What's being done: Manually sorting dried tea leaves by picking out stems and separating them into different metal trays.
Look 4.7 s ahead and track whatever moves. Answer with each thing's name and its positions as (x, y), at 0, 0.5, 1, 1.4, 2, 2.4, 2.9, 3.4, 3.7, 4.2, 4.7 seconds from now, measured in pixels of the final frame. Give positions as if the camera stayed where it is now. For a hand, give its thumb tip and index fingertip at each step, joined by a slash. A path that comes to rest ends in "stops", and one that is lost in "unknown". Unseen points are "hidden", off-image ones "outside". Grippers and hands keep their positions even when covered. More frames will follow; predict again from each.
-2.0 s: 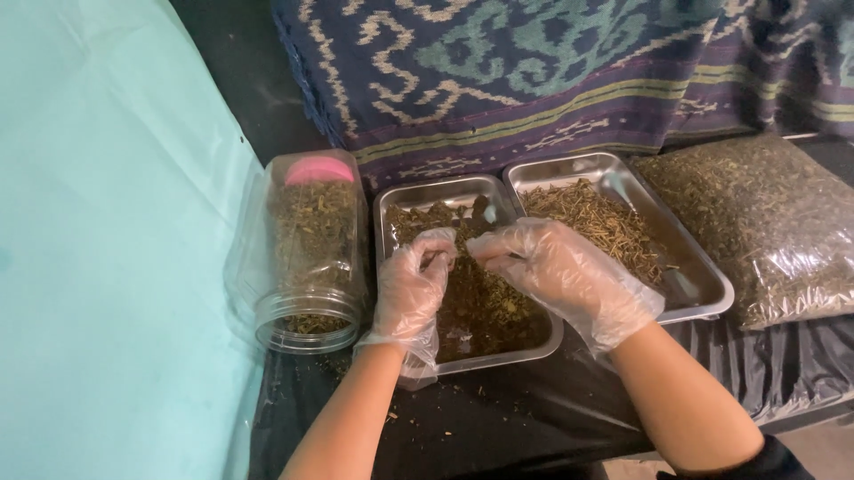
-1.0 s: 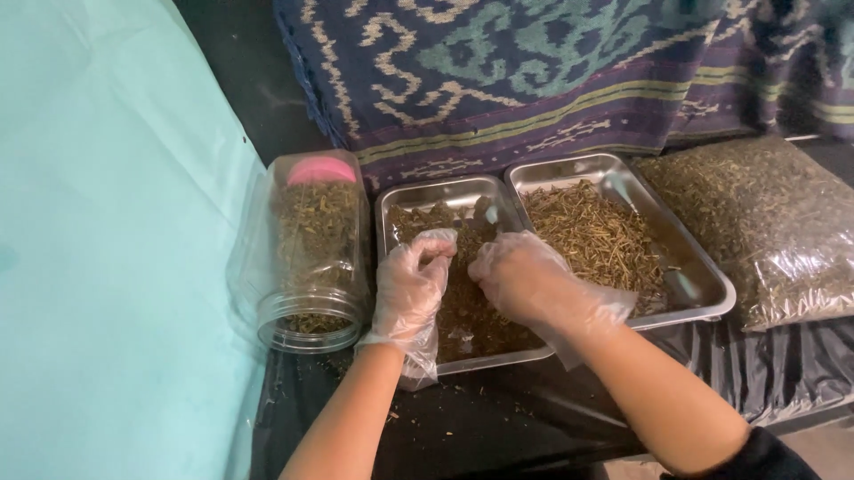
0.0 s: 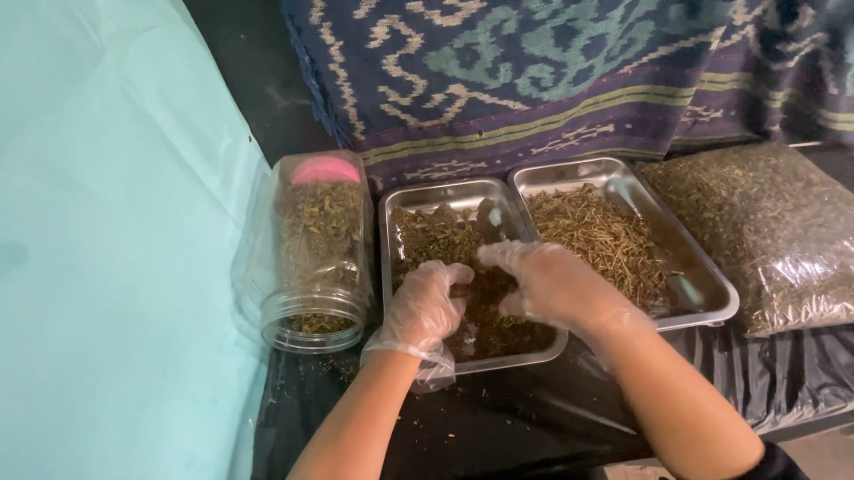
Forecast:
pile of loose dried tea leaves: (478, 283) (465, 285) (475, 260) (480, 286) (480, 286) (472, 284) (483, 286) (483, 286) (475, 262) (467, 280) (466, 282)
left hand: (459, 303)/(472, 283) (439, 263)/(434, 226) (489, 327)/(481, 289) (457, 282)/(464, 260) (455, 272)/(459, 241) (447, 261)/(447, 232) (452, 267)/(456, 247) (476, 282)/(467, 265) (466, 270)/(444, 244) (461, 241)/(427, 209) (481, 234)/(462, 204)
right hand: (509, 306)/(484, 253) (476, 289)/(453, 253) (505, 289)/(492, 294) (503, 258)/(482, 256) (529, 260)/(527, 270) (511, 276)/(514, 290) (513, 266)/(495, 258) (561, 250)/(552, 236) (485, 302)/(486, 301) (490, 300)/(496, 307) (491, 299)/(493, 306)

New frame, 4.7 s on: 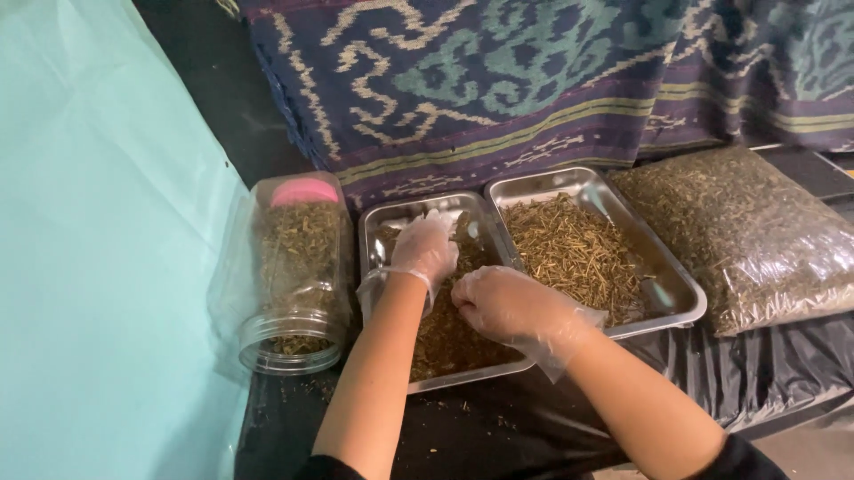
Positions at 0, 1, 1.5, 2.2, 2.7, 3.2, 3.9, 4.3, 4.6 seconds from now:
pile of loose dried tea leaves: (443, 293) (445, 314) (446, 301) (437, 307) (427, 303) (419, 298) (435, 304) (424, 310) (425, 312)
left hand: (458, 245)/(439, 216) (438, 272)/(445, 253) (418, 359)/(426, 276) (402, 283)/(415, 247) (401, 277)/(419, 248) (419, 271)/(421, 252) (413, 267)/(415, 251) (407, 269)/(416, 245) (405, 274)/(420, 245)
right hand: (467, 309)/(470, 316) (476, 311)/(466, 300) (466, 347)/(455, 283) (464, 281)/(440, 269) (454, 306)/(450, 302) (421, 336)/(419, 330) (460, 291)/(456, 287) (437, 313)/(439, 308) (439, 320)/(440, 308)

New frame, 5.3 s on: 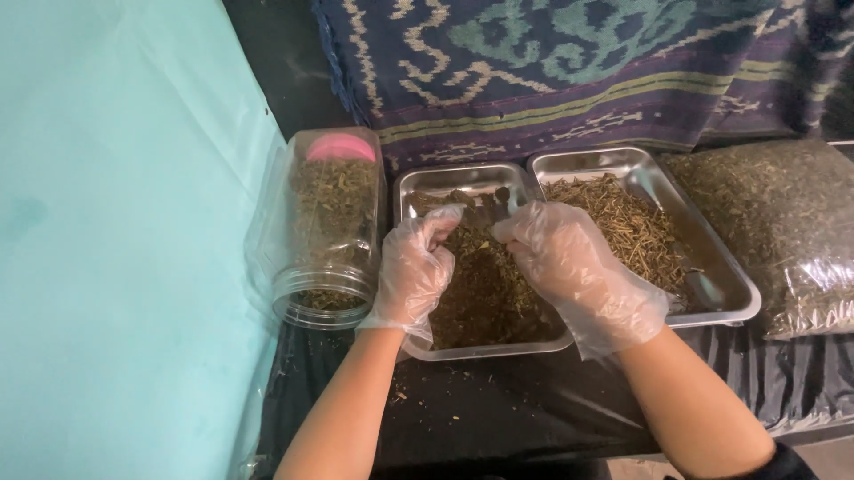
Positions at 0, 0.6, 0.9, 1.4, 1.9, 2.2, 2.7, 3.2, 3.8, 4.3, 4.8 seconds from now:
right hand: (513, 242)/(502, 241) (498, 265)/(488, 267) (516, 250)/(503, 242) (513, 260)/(508, 256) (516, 253)/(511, 250) (527, 249)/(511, 243) (518, 258)/(494, 243) (539, 232)/(511, 222) (520, 262)/(503, 258) (535, 268)/(538, 253) (526, 239)/(518, 240)

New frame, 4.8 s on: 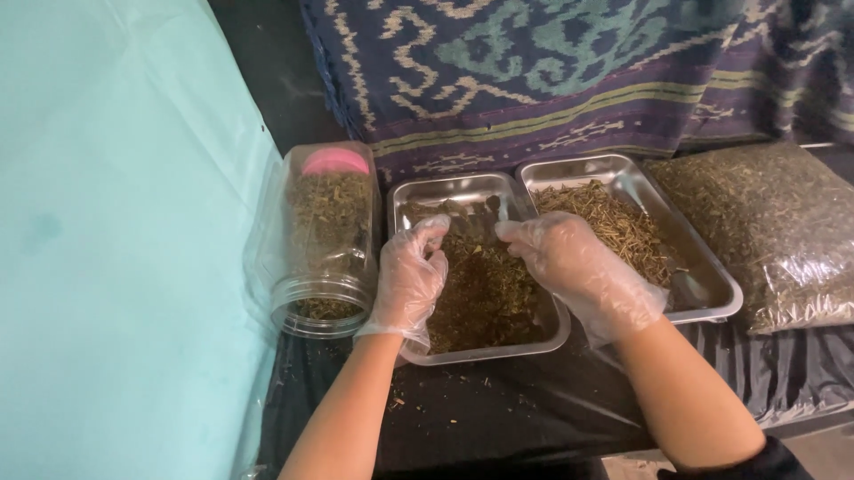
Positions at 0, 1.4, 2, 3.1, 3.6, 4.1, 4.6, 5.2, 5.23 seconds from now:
pile of loose dried tea leaves: (483, 283) (465, 276) (464, 280) (462, 284) (453, 283) (468, 286) stops
right hand: (516, 244)/(508, 245) (487, 327)/(475, 322) (495, 281)/(470, 277) (485, 277)/(473, 274) (469, 298)/(478, 288) (482, 276)/(465, 266) (491, 252)/(479, 258) (549, 219)/(534, 232) (555, 212)/(555, 224)

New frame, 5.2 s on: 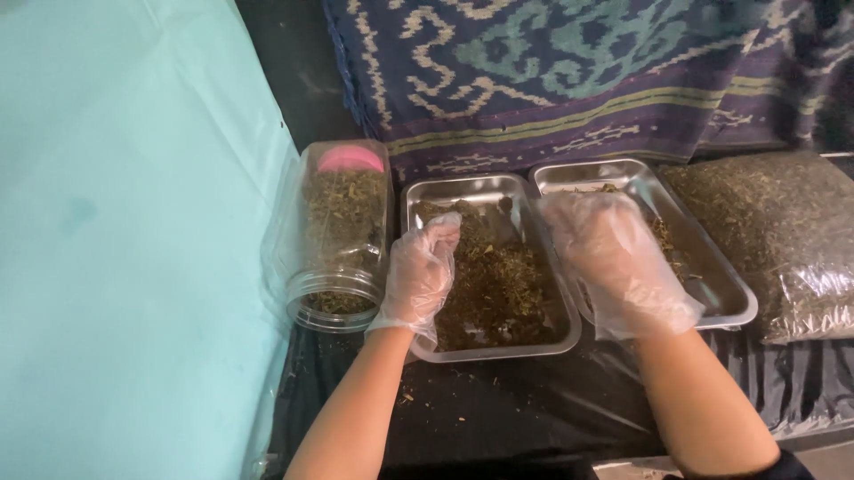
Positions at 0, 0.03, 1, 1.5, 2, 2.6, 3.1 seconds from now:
pile of loose dried tea leaves: (491, 283) (491, 283) (475, 258) (483, 280) (483, 280) (483, 280) (471, 281)
right hand: (565, 218)/(550, 231) (572, 211)/(571, 224) (478, 282)/(478, 285) (506, 264)/(495, 261) (578, 227)/(571, 194) (519, 285)/(489, 276) (496, 285)/(491, 287)

